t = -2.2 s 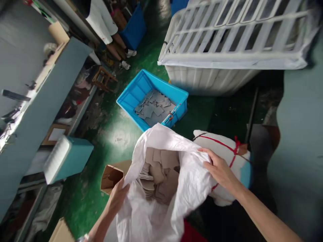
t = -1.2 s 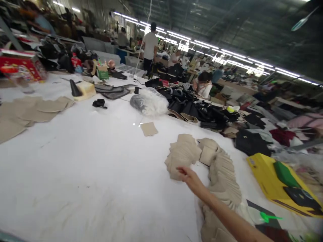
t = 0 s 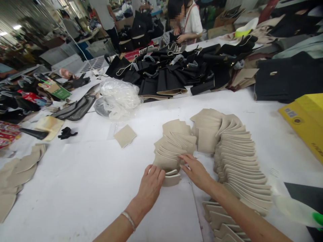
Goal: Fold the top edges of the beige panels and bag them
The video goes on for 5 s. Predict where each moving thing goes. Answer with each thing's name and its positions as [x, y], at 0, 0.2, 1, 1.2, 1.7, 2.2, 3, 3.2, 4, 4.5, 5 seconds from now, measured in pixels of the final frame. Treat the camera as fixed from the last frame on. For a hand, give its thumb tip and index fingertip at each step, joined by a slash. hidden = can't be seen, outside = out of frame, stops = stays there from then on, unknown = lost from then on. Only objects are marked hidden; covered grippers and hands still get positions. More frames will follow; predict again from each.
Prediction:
thick stack of beige panels: [171, 158] [172, 159] [173, 160] [172, 162] [174, 161] [174, 161] [173, 162] [172, 165] [169, 170] [170, 173] [170, 174]
left hand: [158, 175]/[163, 177] [157, 166]/[166, 158] [164, 160]/[166, 159] [161, 162]/[165, 162] [162, 157]/[168, 154] [162, 160]/[169, 153] [164, 157]/[174, 145] [164, 162]/[170, 149] [160, 161]/[167, 154] [159, 165]/[170, 154] [159, 167]/[169, 156]
right hand: [183, 165]/[177, 157] [180, 164]/[176, 159] [179, 157]/[175, 153] [174, 159]/[170, 156] [177, 150]/[174, 149] [176, 150]/[173, 150] [177, 151]/[173, 149] [185, 142]/[184, 132] [172, 156]/[167, 156] [175, 126]/[176, 117] [175, 127]/[176, 123]

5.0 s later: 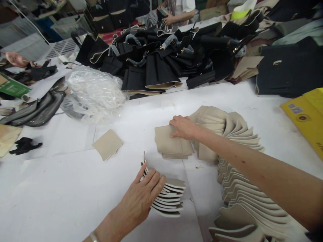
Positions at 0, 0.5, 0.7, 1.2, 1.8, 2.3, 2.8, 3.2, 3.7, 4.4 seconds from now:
thick stack of beige panels: [167, 194] [165, 198] [166, 194] [164, 194] [161, 195] [165, 190] [161, 190] [161, 190] [159, 196] [166, 206]
small pile of beige panels: [174, 143] [174, 143] [174, 143] [172, 144] [170, 145] [173, 146] [169, 150] [156, 164] hidden hidden
left hand: [153, 197]/[165, 179] [155, 199]/[163, 186] [154, 199]/[164, 191] [152, 199]/[163, 190] [144, 203]/[160, 173] [148, 202]/[163, 174] [146, 205]/[161, 176] [145, 200]/[159, 174] [158, 202]/[135, 173] [165, 225]/[144, 172]
right hand: [171, 134]/[172, 127] [167, 186]/[165, 184] [173, 146]/[171, 134] [174, 135]/[175, 129] [161, 186]/[160, 185] [170, 139]/[171, 132] [171, 143]/[170, 143] [159, 167]/[154, 160] [156, 178]/[148, 166] [160, 193]/[151, 177]

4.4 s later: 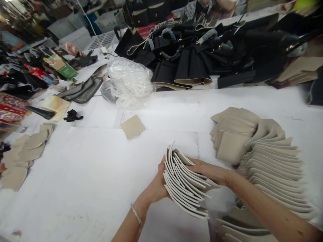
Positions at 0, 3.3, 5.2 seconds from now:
right hand: [182, 169]/[173, 158] outside outside

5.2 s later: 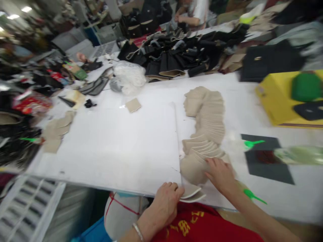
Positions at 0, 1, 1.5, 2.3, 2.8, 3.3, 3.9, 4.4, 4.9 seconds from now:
stack of beige panels: [203, 149] hidden hidden [204, 156] [198, 156] [200, 156] [201, 158] stops

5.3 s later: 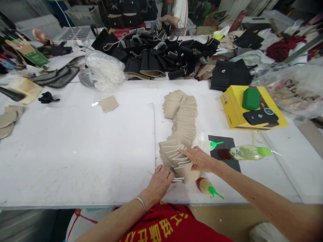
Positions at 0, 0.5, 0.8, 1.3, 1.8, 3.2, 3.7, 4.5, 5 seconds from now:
stack of beige panels: [176, 159] [175, 159] [175, 159] [175, 162] [174, 171] outside outside outside outside
left hand: [168, 177]/[171, 177] [168, 177]/[171, 177] [170, 177]/[171, 176] [169, 180]/[169, 182] [143, 187]/[144, 186] unknown
right hand: [191, 168]/[180, 151] [186, 166]/[181, 153] [186, 165]/[181, 155] [183, 169]/[180, 161] [181, 172]/[171, 160] outside outside outside outside

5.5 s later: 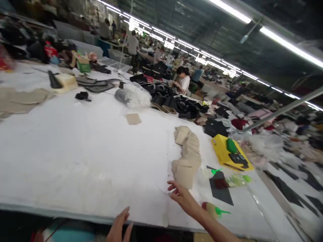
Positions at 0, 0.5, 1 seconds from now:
right hand: [167, 193]/[166, 185] [209, 181]/[205, 176] [212, 167]/[210, 163]

